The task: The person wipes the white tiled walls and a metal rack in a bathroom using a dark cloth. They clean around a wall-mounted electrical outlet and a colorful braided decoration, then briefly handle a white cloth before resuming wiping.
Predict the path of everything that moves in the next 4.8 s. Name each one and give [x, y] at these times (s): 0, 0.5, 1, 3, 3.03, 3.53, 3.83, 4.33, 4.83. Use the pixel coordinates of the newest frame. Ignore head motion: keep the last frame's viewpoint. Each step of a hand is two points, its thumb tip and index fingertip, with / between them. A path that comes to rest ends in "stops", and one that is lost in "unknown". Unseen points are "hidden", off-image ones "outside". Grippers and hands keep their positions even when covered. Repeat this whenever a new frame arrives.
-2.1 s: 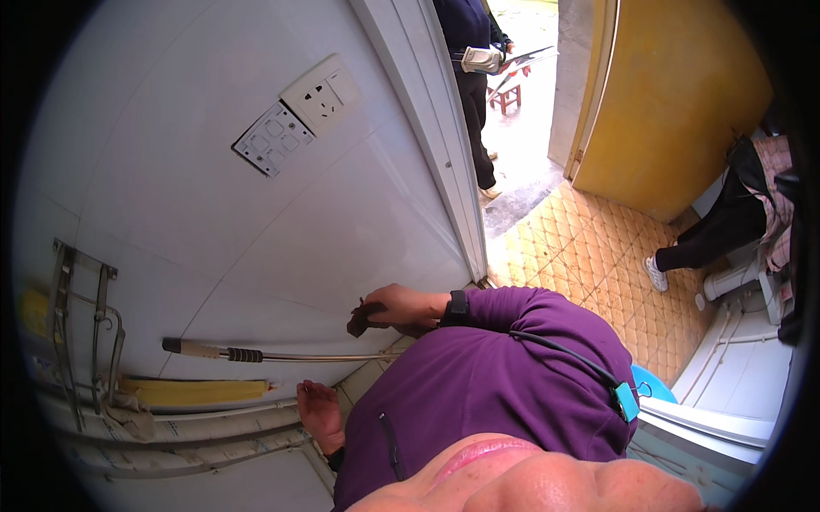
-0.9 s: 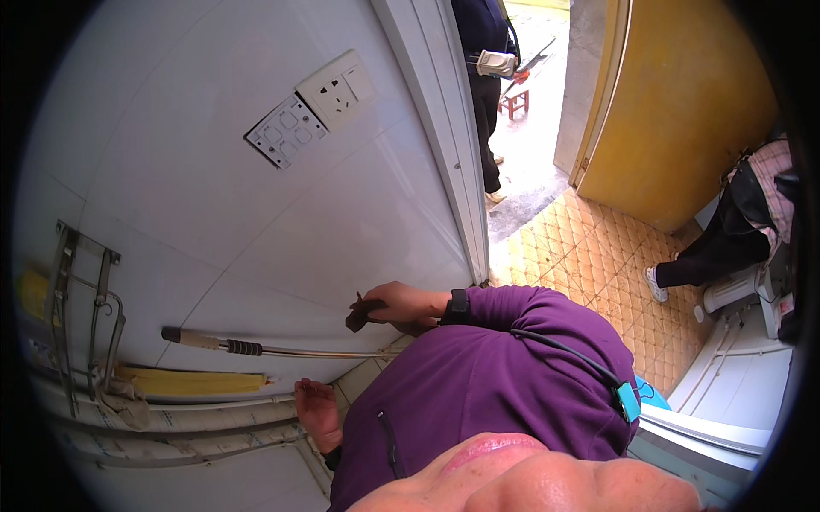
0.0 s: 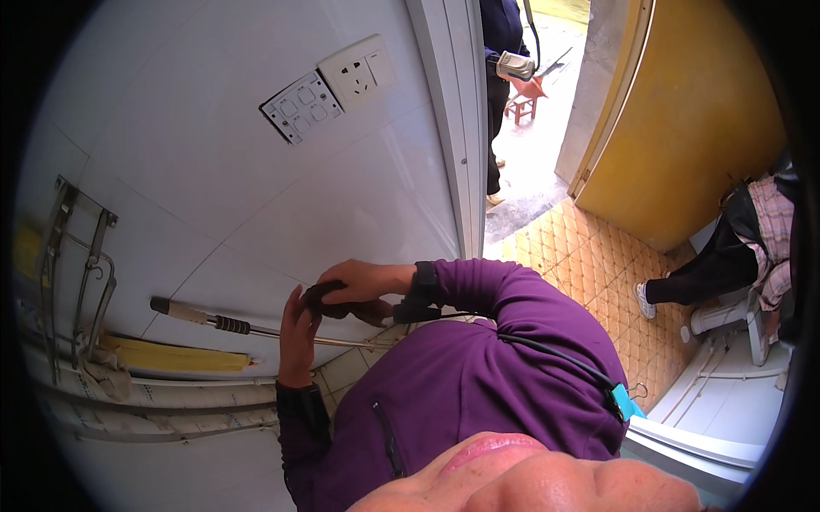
dark brown cloth: [336, 302] [339, 313] [338, 280] [168, 256] [166, 258] [153, 274] [166, 261] [165, 262] [164, 271]
left hand: [306, 308]/[304, 291] [307, 306]/[302, 300] [296, 292]/[293, 284] [109, 242]/[99, 246] [109, 241]/[97, 250] [109, 239]/[92, 243] [110, 244]/[99, 246] [102, 262]/[103, 236] [109, 265]/[101, 255]
right hand: [328, 301]/[320, 291] [347, 296]/[334, 285] [311, 265]/[306, 257] [301, 114]/[300, 116] [302, 114]/[301, 116] [300, 117]/[301, 119] [300, 120]/[300, 122] [302, 122]/[300, 123] [303, 127]/[297, 123]

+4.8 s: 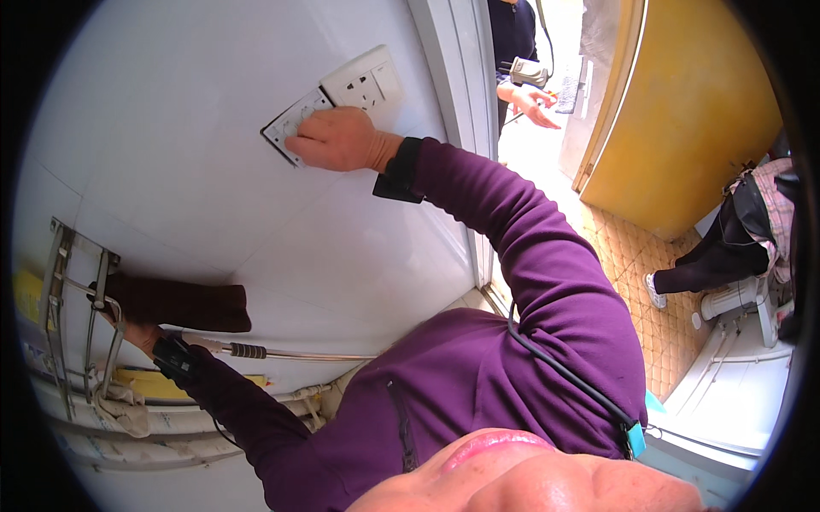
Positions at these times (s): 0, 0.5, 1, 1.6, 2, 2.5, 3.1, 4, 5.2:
dark brown cloth: [173, 302] [160, 311] [164, 309] [171, 301] [165, 312] [172, 316] [179, 296] [311, 312] [175, 282]
left hand: [115, 301]/[106, 291] [99, 304]/[101, 283] [97, 331]/[98, 291] [114, 313]/[116, 275] [99, 322]/[99, 290] [91, 298]/[100, 276] [108, 304]/[112, 280] [289, 312]/[291, 299] [223, 424]/[214, 411]
right hand: [307, 148]/[301, 145] [308, 140]/[296, 143] [308, 148]/[297, 147] [308, 146]/[299, 145] [305, 147]/[303, 148] [305, 148]/[300, 149] [307, 148]/[302, 147] [319, 296]/[305, 282] [117, 239]/[94, 250]

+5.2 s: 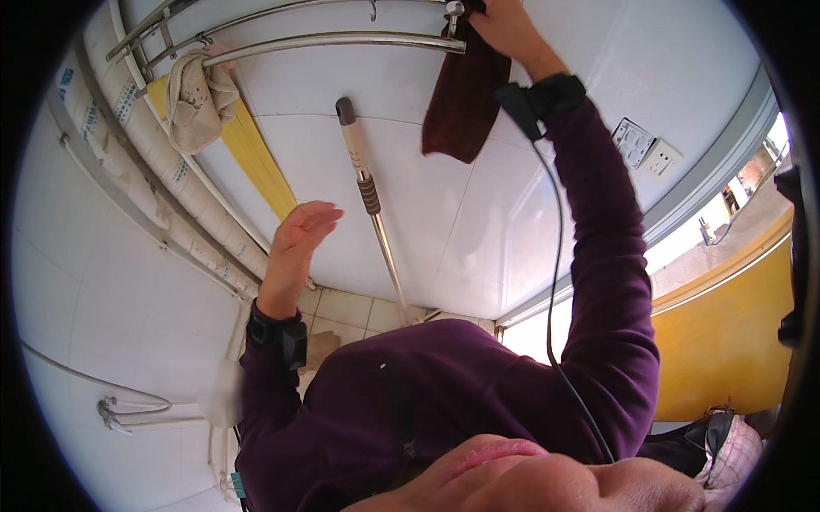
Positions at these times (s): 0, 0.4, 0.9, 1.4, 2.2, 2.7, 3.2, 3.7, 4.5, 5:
dark brown cloth: [466, 90] [451, 139] [349, 72] [245, 141] [219, 116] [214, 126] [180, 135] [270, 118] [191, 137] [183, 140]
off-white cloth: [199, 100] [199, 100] [199, 100] [205, 101] [125, 149] [84, 184] [94, 216] [104, 215] [124, 269] [127, 315]
left hand: [325, 226]/[330, 206] [274, 223]/[281, 208] [195, 168]/[192, 151] [201, 84]/[168, 59] [91, 83]/[88, 75] [50, 188]/[46, 180] [77, 231]/[68, 226] [87, 227]/[79, 220] [112, 278]/[102, 270] [111, 323]/[101, 314]
right hand: [472, 9]/outside [472, 105]/[477, 75] [343, 34]/[330, 23] [207, 61]/[213, 57] [201, 68]/[201, 51] [170, 78]/[175, 72] [154, 88]/[160, 85] [216, 63]/[216, 50] [162, 90]/[163, 86] [145, 89]/[154, 86]

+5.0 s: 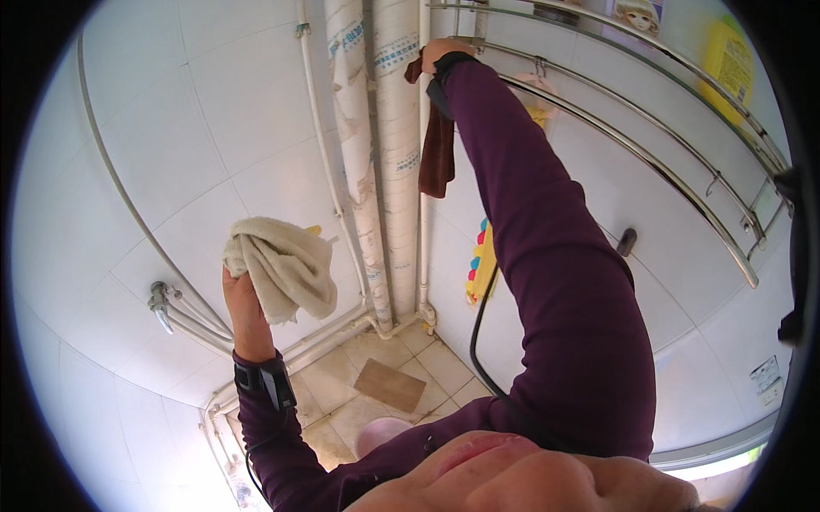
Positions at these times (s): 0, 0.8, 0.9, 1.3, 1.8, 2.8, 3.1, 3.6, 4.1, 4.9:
dark brown cloth: [437, 138] [466, 161] [469, 166] [463, 150] [427, 106] [721, 315] [682, 408] [674, 344] [684, 334] [680, 428]
off-white cloth: [283, 265] [295, 235] [306, 227] [289, 249] [243, 267] [550, 135] [579, 93] [578, 107] [578, 135] [590, 218]
left hand: [254, 255]/[246, 236] [275, 224]/[268, 200] [285, 216]/[277, 190] [261, 232]/[255, 214] [211, 263]/[207, 244] [602, 126]/[600, 103] [627, 49]/[614, 25] [620, 110]/[611, 83] [667, 165]/[652, 116] [663, 205]/[688, 162]
right hand: [426, 58]/[434, 63] [457, 76]/[462, 72] [453, 76]/[460, 72] [440, 70]/[444, 63] [436, 49]/[431, 42] [737, 281]/[745, 263] [696, 391]/[702, 359] [687, 310]/[699, 244] [728, 287]/[707, 242] [716, 415]/[717, 396]

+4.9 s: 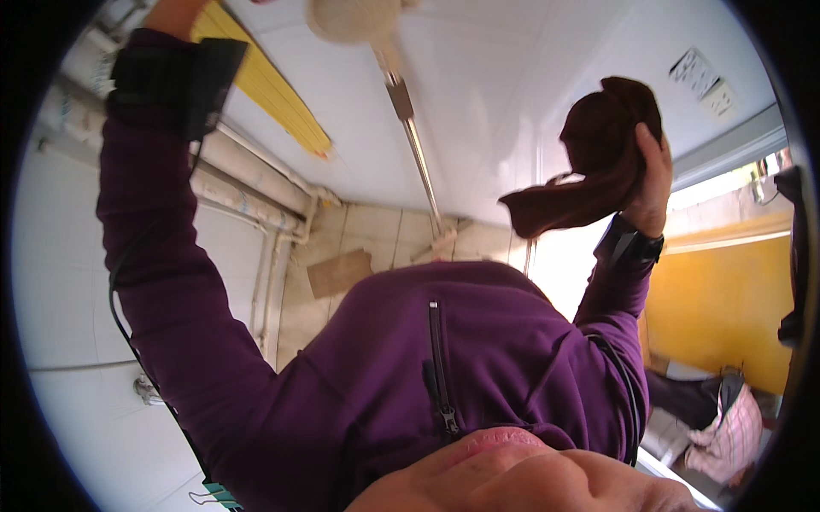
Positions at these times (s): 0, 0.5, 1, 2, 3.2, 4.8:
dark brown cloth: [600, 154] [625, 226] [566, 236] [432, 361] [353, 336] [323, 394]
pink cloth: hidden [443, 268] [443, 268] [443, 268] [372, 226] hidden
right hand: [641, 124]/[630, 102] [649, 202]/[644, 194] [569, 225]/[562, 220] [452, 293]/[448, 284] [389, 227]/[378, 213] [298, 176]/[276, 172]

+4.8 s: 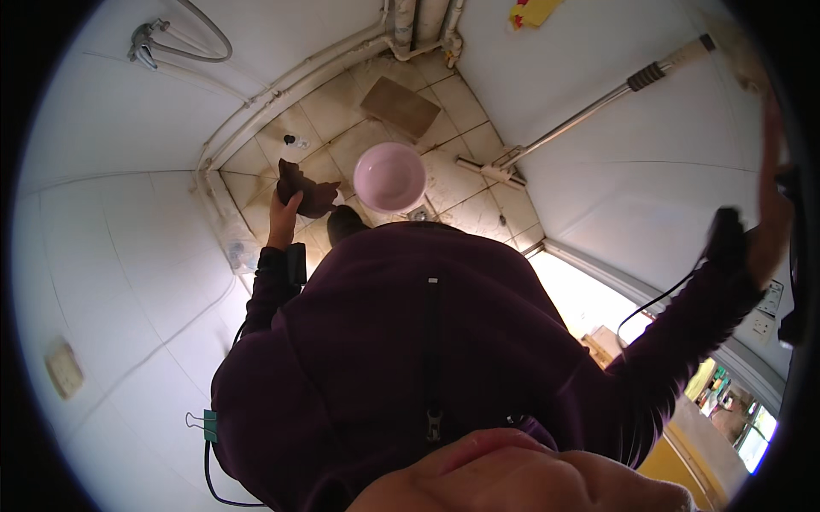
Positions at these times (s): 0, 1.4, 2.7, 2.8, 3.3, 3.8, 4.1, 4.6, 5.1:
dark brown cloth: [307, 192] [203, 131] [311, 113] [329, 104] outside outside outside outside outside
left hand: [299, 192]/[294, 179] [193, 117]/[192, 115] [317, 109]/[316, 113] [337, 107]/[331, 108] outside unknown
right hand: [737, 132]/[737, 111] [421, 287]/[420, 290] [445, 257]/[442, 258] [448, 254]/[444, 255] [452, 252]/[448, 252] [446, 254]/[441, 253] [441, 259]/[435, 256] [435, 260]/[428, 258] [422, 259]/[416, 261]

